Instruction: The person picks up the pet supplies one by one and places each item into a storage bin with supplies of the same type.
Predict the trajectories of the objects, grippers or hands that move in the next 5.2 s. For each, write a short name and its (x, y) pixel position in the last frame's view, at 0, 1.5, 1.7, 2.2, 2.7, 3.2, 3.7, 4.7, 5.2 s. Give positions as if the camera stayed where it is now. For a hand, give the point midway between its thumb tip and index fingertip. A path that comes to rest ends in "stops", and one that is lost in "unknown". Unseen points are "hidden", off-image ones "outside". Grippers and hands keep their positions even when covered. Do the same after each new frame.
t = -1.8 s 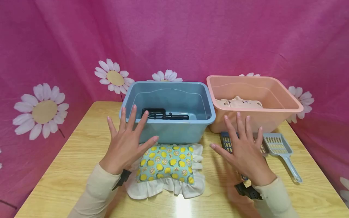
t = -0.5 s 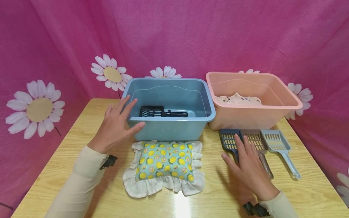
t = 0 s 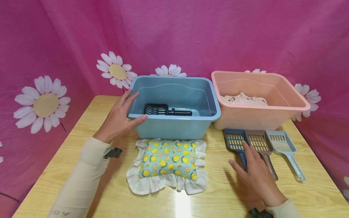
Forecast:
dark blue litter scoop: (238, 146) (238, 146) (237, 146) (239, 147) (241, 147) (243, 149) (243, 149) (247, 142) (254, 138)
right hand: (235, 148) (240, 157) (239, 158) (245, 159) (250, 156) (253, 154) (253, 154) (261, 150) (268, 146)

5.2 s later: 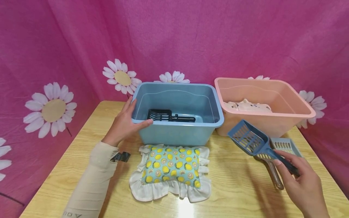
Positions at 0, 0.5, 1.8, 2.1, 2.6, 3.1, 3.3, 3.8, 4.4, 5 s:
dark blue litter scoop: (258, 144) (255, 134) (218, 116) (210, 113) (194, 106) (177, 108) (174, 110) (170, 119) hidden hidden
right hand: (273, 153) (269, 143) (234, 123) (227, 119) (212, 112) (195, 108) (191, 108) (186, 108) (205, 109) (252, 125)

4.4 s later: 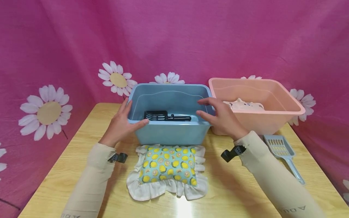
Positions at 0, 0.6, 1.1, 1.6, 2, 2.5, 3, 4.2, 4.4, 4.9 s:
brown litter scoop: (257, 150) (257, 150) (257, 150) (257, 150) (257, 150) (259, 152) (260, 152) (249, 124) (238, 115) (200, 102)
right hand: (199, 108) (244, 122) (262, 144) (263, 159) (263, 164) (268, 163) (268, 161) (261, 131) (248, 121) (212, 107)

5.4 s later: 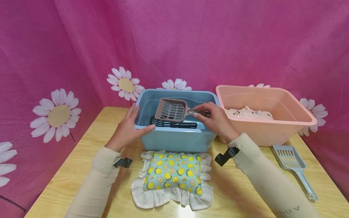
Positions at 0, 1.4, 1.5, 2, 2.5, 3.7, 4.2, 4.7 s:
brown litter scoop: (181, 111) (173, 124) stops
right hand: (195, 113) (194, 114) (201, 115) (253, 128) (283, 144) (299, 171) (301, 172) (299, 171)

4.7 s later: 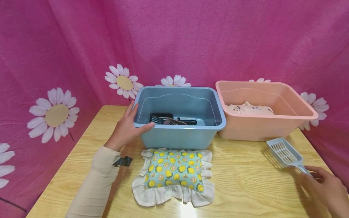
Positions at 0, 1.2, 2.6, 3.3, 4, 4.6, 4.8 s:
light blue litter scoop: (291, 158) (224, 114) (163, 124) stops
right hand: (300, 166) (236, 118) (186, 112) (188, 113) (171, 164) (170, 163) (173, 164)

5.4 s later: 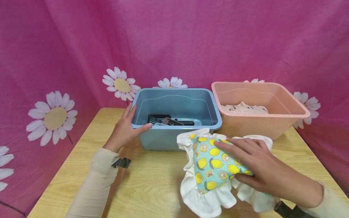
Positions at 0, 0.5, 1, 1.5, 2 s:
lemon-print ruffled pillow: (229, 167) (265, 112) (257, 82) (247, 99) (244, 103)
right hand: (226, 158) (263, 109) (252, 81) (245, 97) (243, 102)

